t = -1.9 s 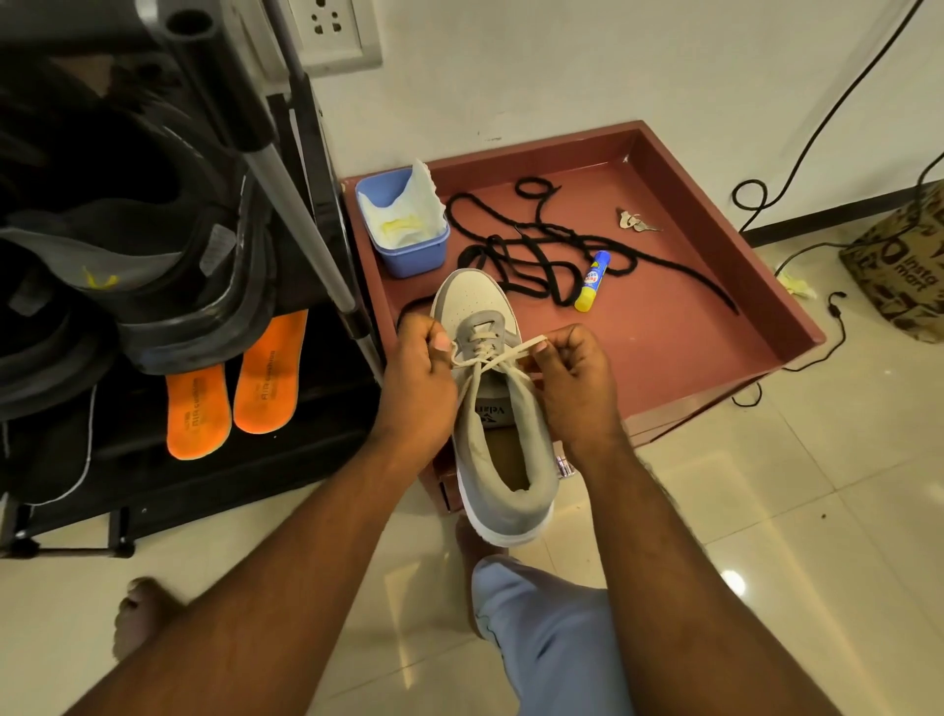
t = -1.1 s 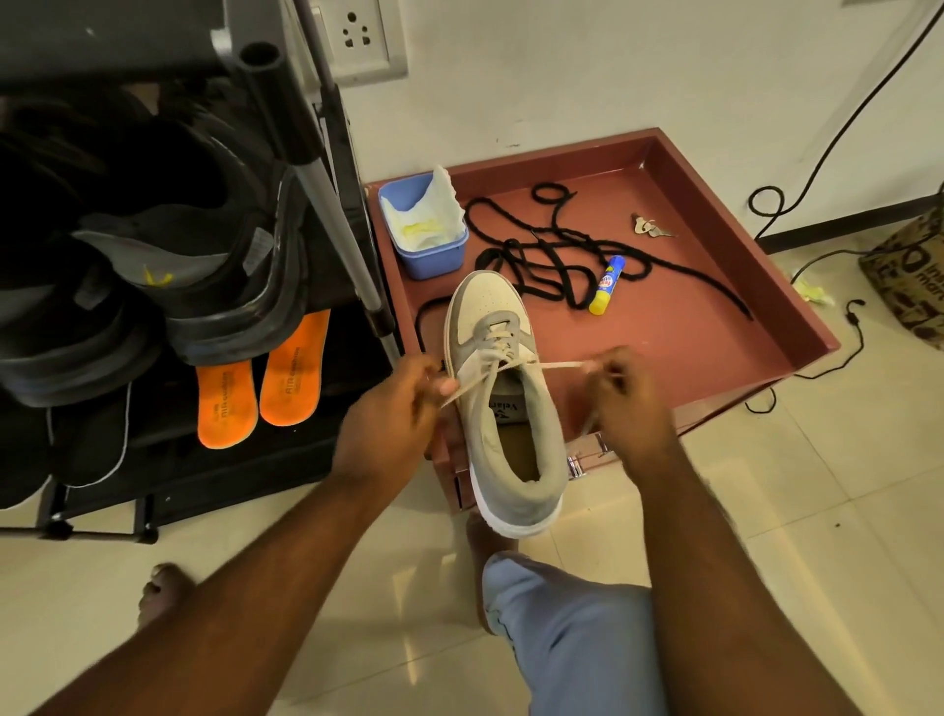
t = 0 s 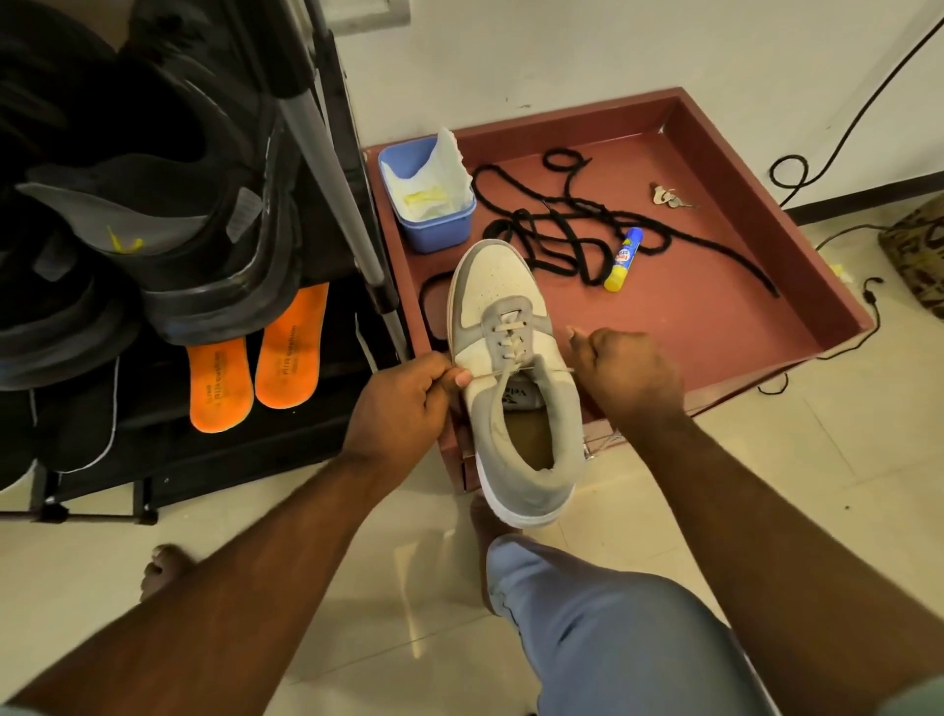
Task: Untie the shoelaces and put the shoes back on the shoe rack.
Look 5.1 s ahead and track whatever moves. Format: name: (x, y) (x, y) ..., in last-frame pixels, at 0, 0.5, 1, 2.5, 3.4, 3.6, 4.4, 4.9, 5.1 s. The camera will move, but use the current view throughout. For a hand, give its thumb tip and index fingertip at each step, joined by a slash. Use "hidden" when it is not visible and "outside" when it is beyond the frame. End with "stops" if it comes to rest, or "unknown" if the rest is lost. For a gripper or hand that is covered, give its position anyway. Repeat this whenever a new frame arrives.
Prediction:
grey and white sneaker: (512, 381) (518, 393) (593, 549) (511, 406) (510, 397) (508, 394) (508, 395) (513, 400) (517, 392)
left hand: (461, 369)/(458, 385) (468, 283)/(471, 308) unknown
right hand: (574, 320)/(596, 358) (578, 280)/(579, 288) unknown

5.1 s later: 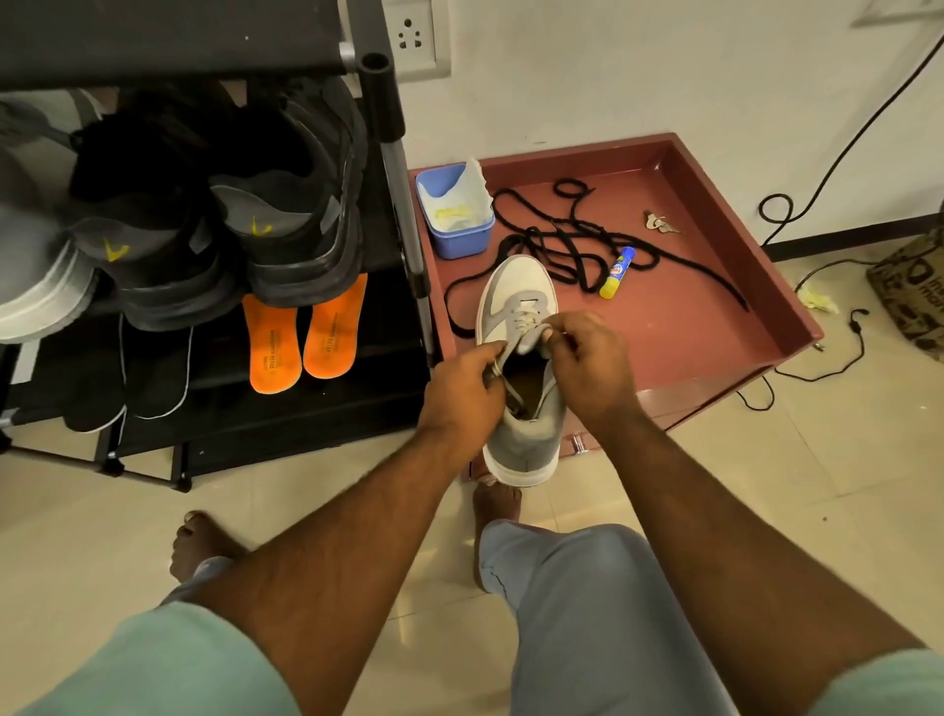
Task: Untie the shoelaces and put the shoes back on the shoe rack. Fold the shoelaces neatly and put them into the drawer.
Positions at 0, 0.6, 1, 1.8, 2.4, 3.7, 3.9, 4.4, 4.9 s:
grey and white sneaker: (521, 369) (520, 368) (519, 374) (360, 587) outside outside stops
black shoelace: (540, 254) (540, 254) (540, 254) (540, 254) (540, 254) (540, 254) (540, 254) (540, 254) (517, 301)
left hand: (502, 374)/(507, 336) (517, 334)/(527, 330) (522, 318)/(513, 320) (261, 534)/(322, 562) outside outside (384, 355)/(399, 299) (511, 317)/(514, 291) (517, 363)/(522, 350)
right hand: (554, 331)/(542, 331) (529, 369)/(532, 327) (529, 338)/(536, 329) (327, 508)/(352, 494) outside outside (426, 266)/(421, 324) (564, 294)/(558, 275) (525, 322)/(517, 315)

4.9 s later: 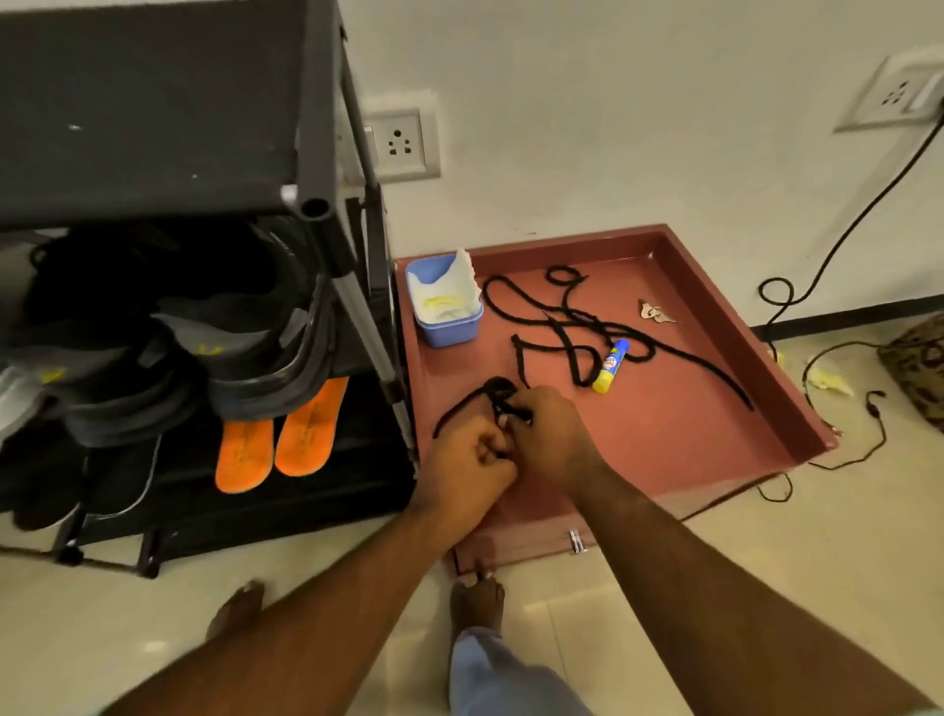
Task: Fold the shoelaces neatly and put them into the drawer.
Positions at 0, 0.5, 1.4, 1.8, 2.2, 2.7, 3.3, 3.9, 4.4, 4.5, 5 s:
black shoelace: (501, 399) outside outside outside outside outside outside outside outside outside outside
left hand: (498, 471)/(503, 459) outside outside outside outside outside outside outside outside outside outside
right hand: (510, 422)/(502, 413) outside outside outside outside outside outside outside outside outside outside

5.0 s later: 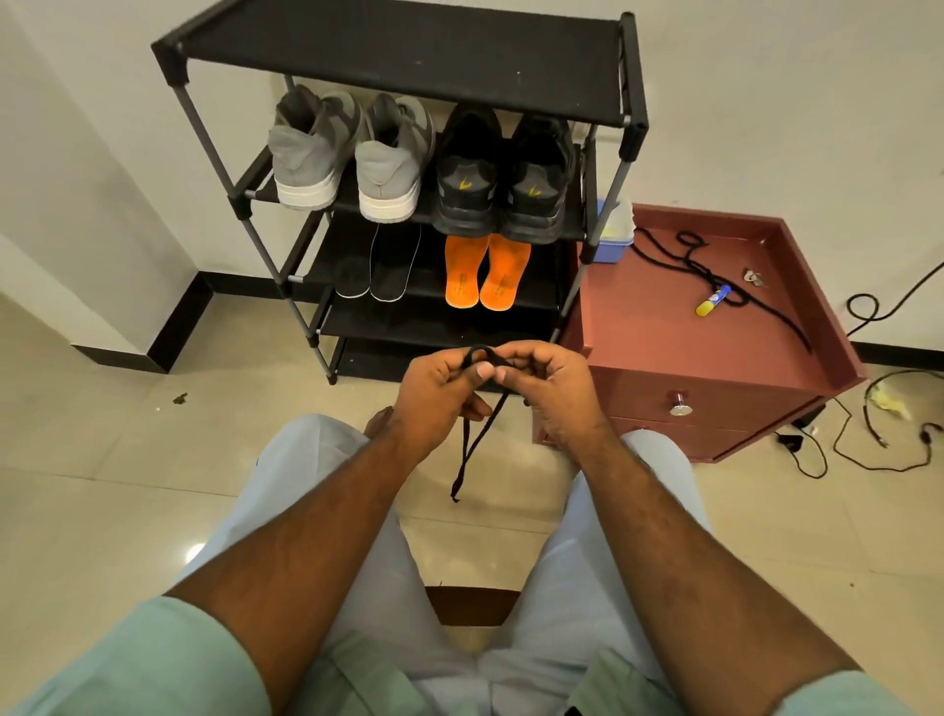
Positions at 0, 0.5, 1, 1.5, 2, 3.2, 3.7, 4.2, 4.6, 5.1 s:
black shoelace: (484, 376) (492, 399) (496, 328) (481, 326) (556, 324) (516, 260) (558, 374) (559, 301) (510, 280) (495, 267)
left hand: (487, 366)/(498, 354) (498, 320)/(516, 314) (304, 230)/(328, 231) (304, 300)/(294, 326) (525, 310)/(533, 310) (438, 233)/(450, 239) (440, 338)/(440, 322) (546, 305)/(546, 313) (473, 256)/(485, 268) (473, 303)/(487, 257)
right hand: (496, 373)/(496, 351) (483, 359)/(474, 383) (551, 341)/(551, 370) (570, 291)/(572, 305) (539, 290)/(539, 292) (583, 278)/(601, 318) (572, 272)/(600, 310) (559, 258)/(573, 305) (559, 277)/(554, 315) (555, 289)/(552, 302)

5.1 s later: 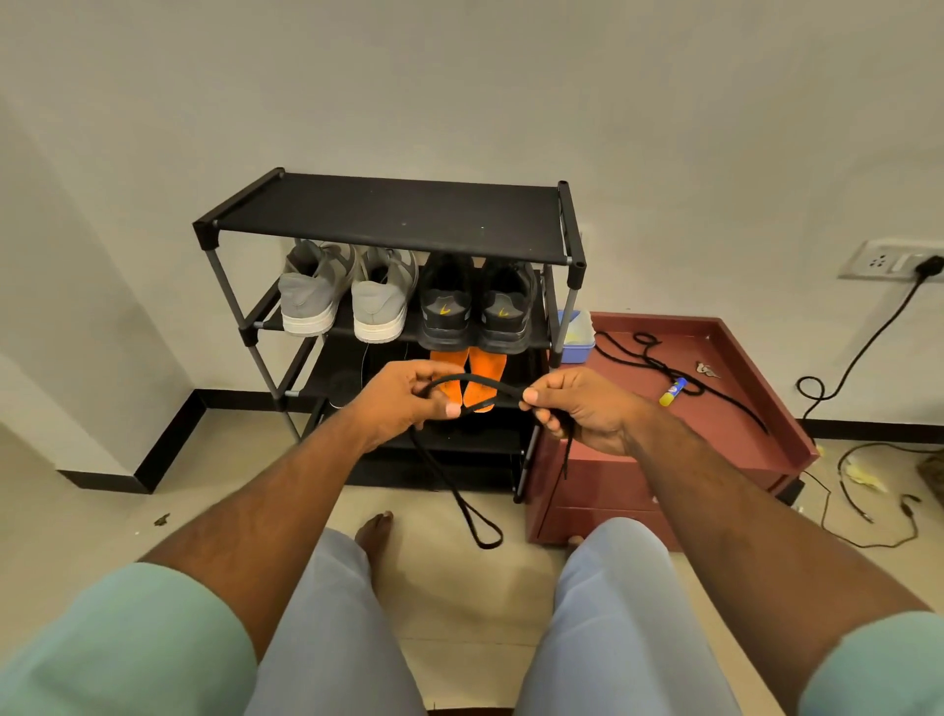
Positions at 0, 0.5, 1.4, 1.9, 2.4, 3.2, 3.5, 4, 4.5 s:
black shoelace: (472, 381) (478, 383) (446, 418) (501, 365) (448, 420) (426, 440) (420, 451) (428, 457) (505, 500)
left hand: (455, 413)/(465, 373) (424, 388)/(431, 397) (492, 391)/(495, 384) (464, 346)/(460, 365) (497, 311)/(500, 332) (325, 366)/(335, 375) (317, 420)/(329, 426) (300, 437)/(320, 434) (470, 478)/(473, 462)
right hand: (523, 397)/(522, 408) (548, 383)/(545, 398) (466, 435)/(479, 356) (524, 386)/(522, 413) (444, 376)/(418, 390) (504, 466)/(525, 501) (510, 467)/(535, 493) (513, 465)/(534, 492) (462, 465)/(483, 478)

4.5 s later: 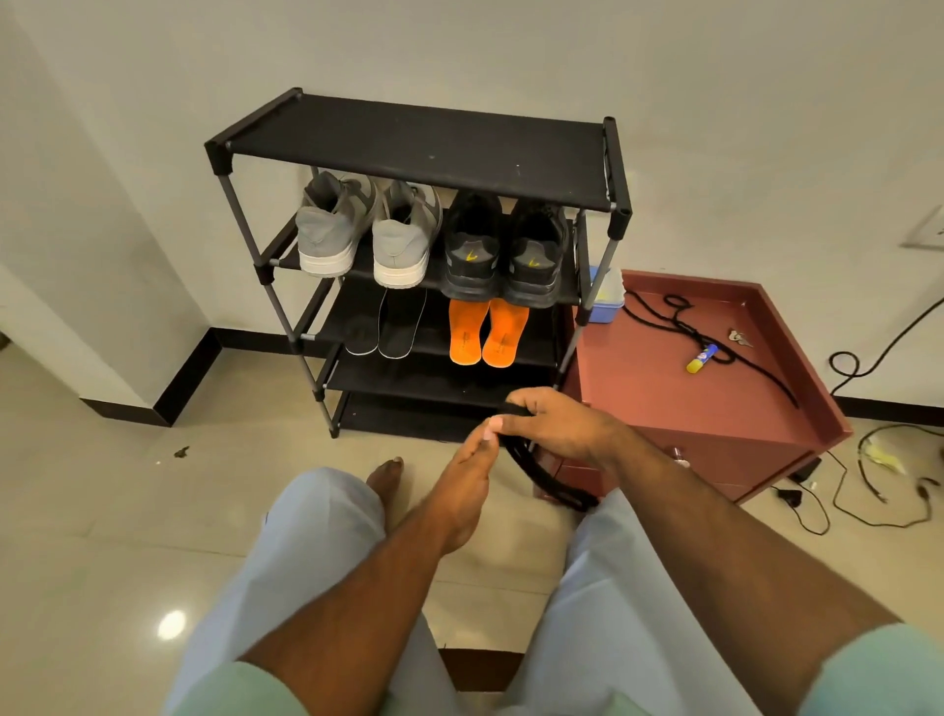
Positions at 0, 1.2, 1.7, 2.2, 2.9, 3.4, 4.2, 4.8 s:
black shoelace: (528, 458) (527, 400) (536, 418) (518, 445) (536, 431) (621, 376) (630, 376) (633, 377)
black shoelace: (693, 332) (693, 332) (693, 332) (693, 332) (693, 332) (693, 332) (693, 332) (671, 321)
left hand: (493, 433)/(495, 418) (518, 399)/(532, 393) (519, 430)/(532, 427) (505, 438)/(505, 441) (542, 451)/(550, 416) (606, 376)/(616, 355) (611, 368)/(617, 342) (609, 370)/(617, 343)
right hand: (486, 420)/(507, 434) (533, 375)/(510, 372) (564, 350)/(546, 370) (495, 427)/(499, 447) (532, 457)/(537, 463) (613, 380)/(628, 386) (625, 372)/(636, 351) (683, 326)/(671, 325)

